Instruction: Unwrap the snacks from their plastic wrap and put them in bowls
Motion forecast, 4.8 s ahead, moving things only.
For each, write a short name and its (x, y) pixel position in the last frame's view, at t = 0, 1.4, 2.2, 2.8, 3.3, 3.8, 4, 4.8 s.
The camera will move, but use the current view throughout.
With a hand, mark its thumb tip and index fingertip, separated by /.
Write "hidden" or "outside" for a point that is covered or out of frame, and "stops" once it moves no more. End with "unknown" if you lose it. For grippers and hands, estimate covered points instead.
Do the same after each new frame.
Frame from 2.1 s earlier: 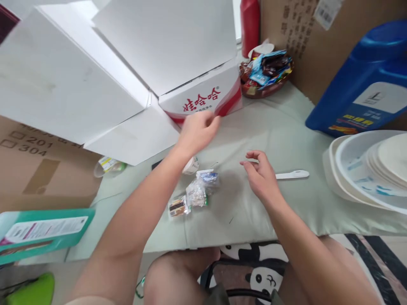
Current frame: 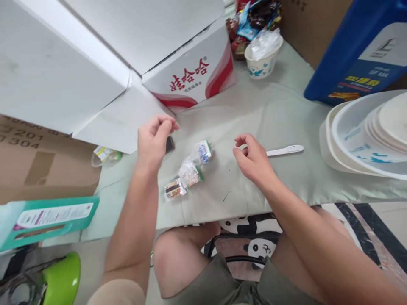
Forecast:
clear plastic bowl: (106, 158) (100, 161) (129, 190) (139, 192) (141, 191) (138, 184) (138, 186) (149, 179)
yellow and green snack packets: (105, 154) (101, 157) (133, 184) (149, 187) (142, 186) (175, 165) (173, 157) (173, 157)
left hand: (171, 119)/(178, 122) (122, 191)/(119, 193) (122, 196)/(116, 191) (128, 196)/(125, 186) (126, 192)/(125, 185) (124, 191)/(121, 185) (114, 194)/(115, 189) (129, 194)/(124, 185)
right hand: (235, 149)/(234, 144) (112, 169)/(109, 167) (118, 207)/(128, 203) (142, 200)/(142, 190) (131, 201)/(132, 189) (156, 178)/(159, 159) (133, 172)/(143, 164) (147, 205)/(147, 199)

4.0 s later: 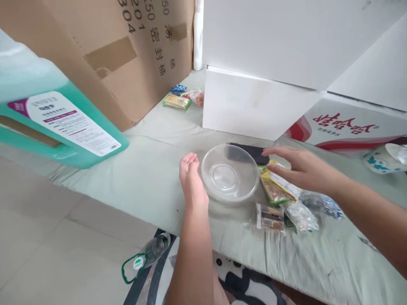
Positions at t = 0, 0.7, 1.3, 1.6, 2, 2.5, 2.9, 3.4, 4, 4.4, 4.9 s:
clear plastic bowl: (230, 173) (231, 172) (338, 200) (367, 227) (350, 190) (338, 172) stops
white utility knife: hidden (404, 249) (404, 249) (404, 249) (404, 249) (404, 249) (404, 249) (404, 249) (404, 249) (404, 249) (373, 247)
left hand: (196, 161)/(194, 154) (211, 175)/(209, 159) (340, 210)/(352, 178) outside (375, 207)/(361, 191) outside outside outside (370, 206)/(356, 209) (346, 221)/(345, 214) (338, 220)/(337, 215)
right hand: (266, 163)/(261, 157) (289, 223)/(279, 211) outside outside outside unknown

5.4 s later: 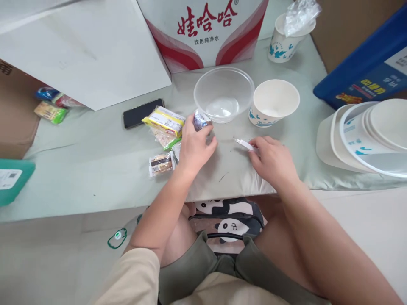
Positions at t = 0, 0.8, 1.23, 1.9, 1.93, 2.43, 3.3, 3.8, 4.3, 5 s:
white utility knife: (246, 145) (245, 151) (250, 163) (227, 159) (228, 159) (254, 147) (261, 147) (265, 146) stops
blue and green snack packets: (203, 121) (215, 151) (214, 144) (216, 142) (214, 142) (202, 150) (210, 168) (219, 157) (216, 150) (214, 154)
sheet of clear plastic wrap: (203, 121) (215, 151) (214, 144) (216, 143) (214, 142) (206, 151) (242, 158) (218, 125) (212, 144) (242, 155)
left hand: (213, 137)/(213, 130) (210, 154)/(202, 138) (206, 145)/(209, 133) (217, 157)/(206, 138) (217, 157)/(205, 138) (201, 147)/(195, 130) (208, 152)/(213, 156) (215, 157)/(217, 144) (205, 144)/(207, 142) (205, 143)/(215, 142)
right hand: (253, 151)/(249, 149) (222, 162)/(231, 152) (229, 170)/(226, 157) (218, 158)/(221, 176) (216, 159)/(221, 178) (251, 154)/(252, 153) (279, 135)/(282, 138) (236, 166)/(229, 162) (240, 177)/(236, 175) (264, 150)/(273, 152)

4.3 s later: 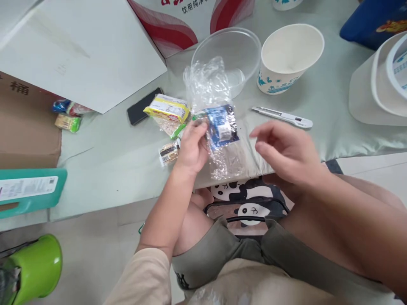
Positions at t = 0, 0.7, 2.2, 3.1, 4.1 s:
blue and green snack packets: (221, 125) (220, 132) (219, 142) (252, 59) (224, 77)
sheet of clear plastic wrap: (216, 119) (252, 126) (201, 129) (153, 144) (207, 143)
left hand: (208, 118)/(211, 119) (208, 120)/(220, 118) (160, 118)/(179, 97) (92, 120)/(92, 96) (149, 120)/(170, 103)
right hand: (253, 150)/(248, 148) (278, 115)/(290, 115) (219, 127)/(209, 136) (229, 83)/(235, 61) (249, 98)/(252, 106)

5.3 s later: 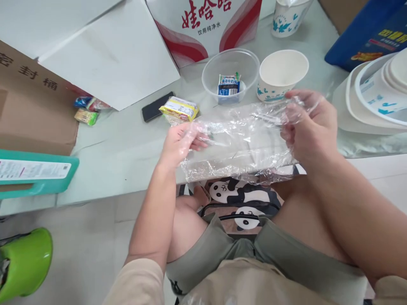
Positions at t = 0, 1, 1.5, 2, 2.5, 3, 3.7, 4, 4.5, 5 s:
sheet of clear plastic wrap: (245, 142) (242, 139) (241, 144) (230, 136) (232, 127) (230, 130) (231, 134) (233, 115) (243, 101) (224, 117)
left hand: (203, 126)/(204, 132) (199, 123)/(197, 121) (186, 108)/(185, 122) (180, 106)/(177, 119) (167, 106)/(171, 114) (196, 122)/(194, 119) (196, 117)/(189, 108) (182, 118)/(172, 101) (170, 111)/(155, 95) (183, 109)/(170, 97)
right hand: (278, 108)/(282, 102) (293, 106)/(301, 107) (302, 105)/(328, 118) (309, 101)/(277, 106) (280, 109)/(278, 116) (279, 118)/(270, 110) (267, 104)/(268, 101) (271, 114)/(299, 79) (319, 100)/(316, 93) unknown

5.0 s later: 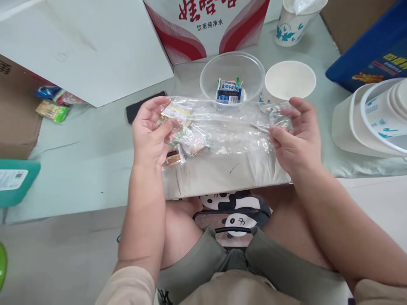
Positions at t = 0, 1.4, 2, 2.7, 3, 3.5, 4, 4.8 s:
sheet of clear plastic wrap: (226, 129) (244, 139) (235, 150) (240, 154) (235, 158) (232, 161) (232, 137) (236, 144)
left hand: (179, 118)/(163, 101) (236, 150)/(236, 144) (217, 141)/(221, 143) (221, 154)/(225, 139) (210, 137)/(211, 137) (222, 146)/(220, 141) (223, 130)/(219, 130) (210, 138)/(217, 140)

